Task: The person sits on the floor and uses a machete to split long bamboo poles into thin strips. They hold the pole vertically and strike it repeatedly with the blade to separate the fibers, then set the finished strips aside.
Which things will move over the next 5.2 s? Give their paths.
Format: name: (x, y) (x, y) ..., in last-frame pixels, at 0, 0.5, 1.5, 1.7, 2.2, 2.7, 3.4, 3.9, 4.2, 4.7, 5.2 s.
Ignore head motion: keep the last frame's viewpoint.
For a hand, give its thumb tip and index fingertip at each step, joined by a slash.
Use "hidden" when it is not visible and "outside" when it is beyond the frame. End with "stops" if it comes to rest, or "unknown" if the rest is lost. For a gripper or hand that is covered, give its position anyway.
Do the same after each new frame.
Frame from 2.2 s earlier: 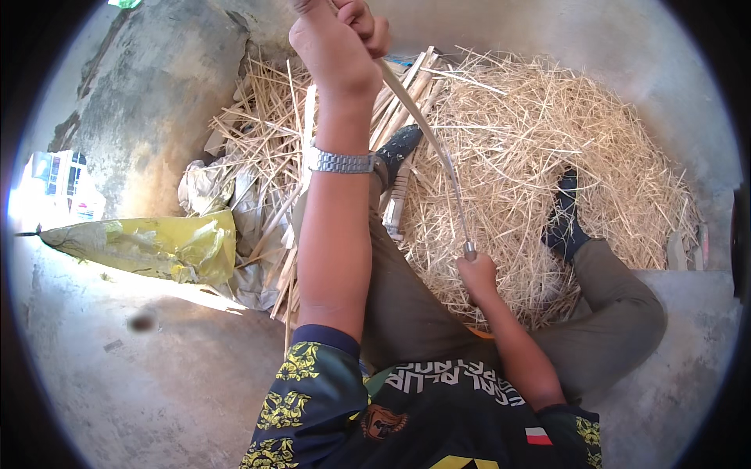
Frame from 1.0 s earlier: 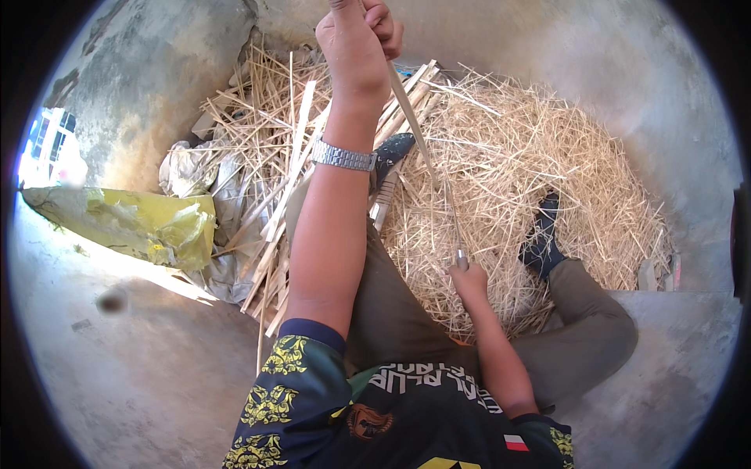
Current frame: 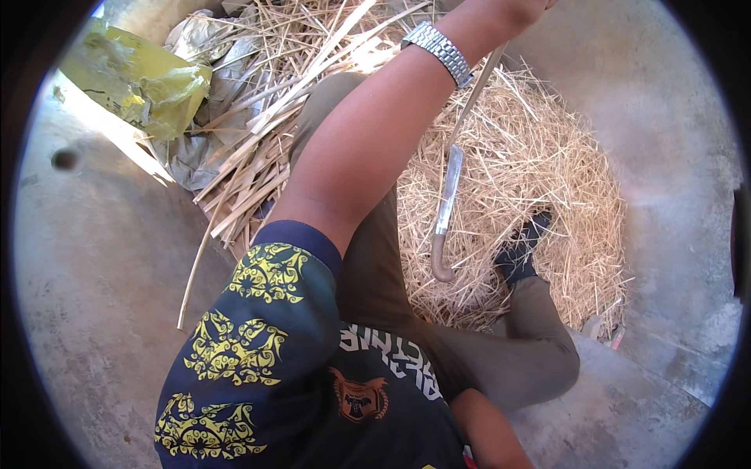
machete with wooden handle: (445, 216) (445, 216) (445, 216) (445, 216) (445, 216) (443, 211) (441, 206) (448, 198) (446, 202) (442, 208) (448, 204)
long thin bamboo strip: (495, 59) (498, 54) (536, 0) (529, 2) (500, 24) (507, 33) (527, 40) (557, 68) (559, 76) (636, 35) (582, 44)

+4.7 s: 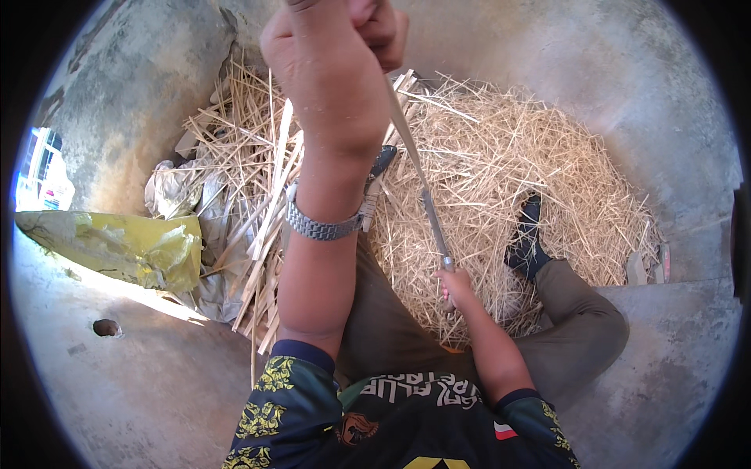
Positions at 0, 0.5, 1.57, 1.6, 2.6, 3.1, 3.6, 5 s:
machete with wooden handle: (441, 246) (443, 241) (431, 230) (429, 229) (457, 216) (450, 217) (437, 211) (430, 246)
long thin bamboo strip: (385, 82) (395, 98) (398, 84) (400, 82) (405, 78) (409, 82) (419, 97) (413, 95)
left hand: outside/(359, 20) outside/(372, 25) outside/(362, 27) outside/(364, 27) outside/(368, 23) outside/(371, 31) outside/(401, 40) outside/(393, 39)
right hand: (435, 273)/(440, 275) (435, 268)/(441, 272) (422, 267)/(427, 280) (423, 268)/(427, 280) (444, 253)/(446, 265) (440, 255)/(441, 267) (432, 258)/(435, 270) (434, 279)/(437, 284)

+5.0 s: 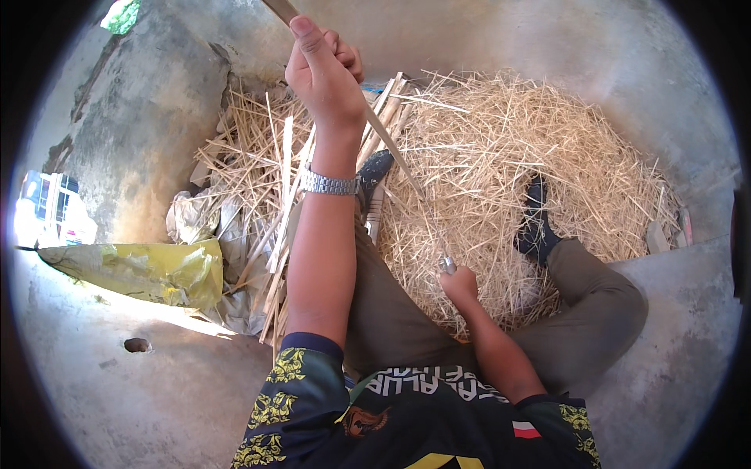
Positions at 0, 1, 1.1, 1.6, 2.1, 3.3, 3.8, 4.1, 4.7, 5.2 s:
machete with wooden handle: (438, 240) (438, 220) (432, 223) (457, 217) (451, 222) (441, 239) (437, 231) (436, 233) (447, 239) (441, 241)
long thin bamboo strip: (358, 100) (299, 108) (291, 114) (257, 133) (326, 105) (361, 113) (347, 119) (347, 117) (340, 116) (336, 119)
left hand: (291, 21)/(333, 54) (148, 91)/(236, 79) (141, 109)/(226, 91) (88, 158)/(177, 130) (219, 65)/(288, 87) (292, 53)/(331, 82) (275, 65)/(317, 89) (274, 63)/(316, 87) (266, 67)/(308, 96) (265, 70)/(304, 99)
right hand: (445, 273)/(450, 277) (436, 259)/(438, 264) (436, 254)/(441, 257) (451, 251)/(452, 258) (446, 256)/(449, 265) (440, 270)/(443, 276) (439, 266)/(445, 273) stops

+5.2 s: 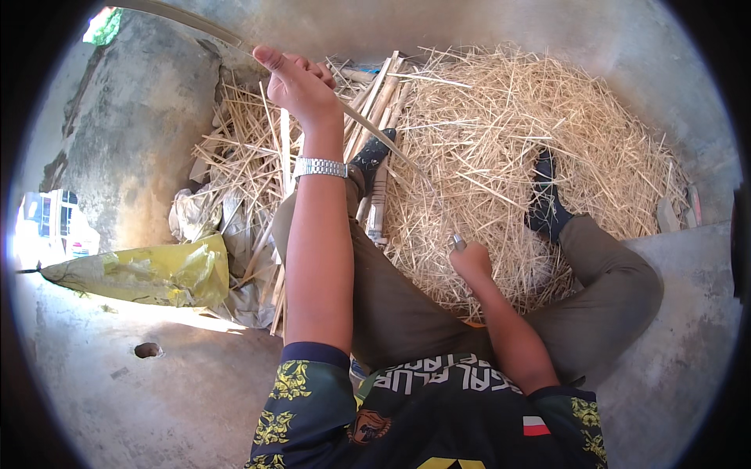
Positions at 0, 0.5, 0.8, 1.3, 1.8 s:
machete with wooden handle: (451, 222) (449, 217) (455, 207) (451, 195) (427, 201)
long thin bamboo strip: (332, 98) (336, 93) (332, 93) (324, 97) (233, 145)
left hand: (251, 55)/(296, 81) (248, 51)/(297, 77) (245, 53)/(294, 79) (237, 66)/(287, 87) (113, 201)/(172, 165)
right hand: (455, 249)/(461, 257) (456, 248)/(462, 257) (452, 241)/(454, 247) (449, 241)/(453, 251) (446, 239)/(450, 237)

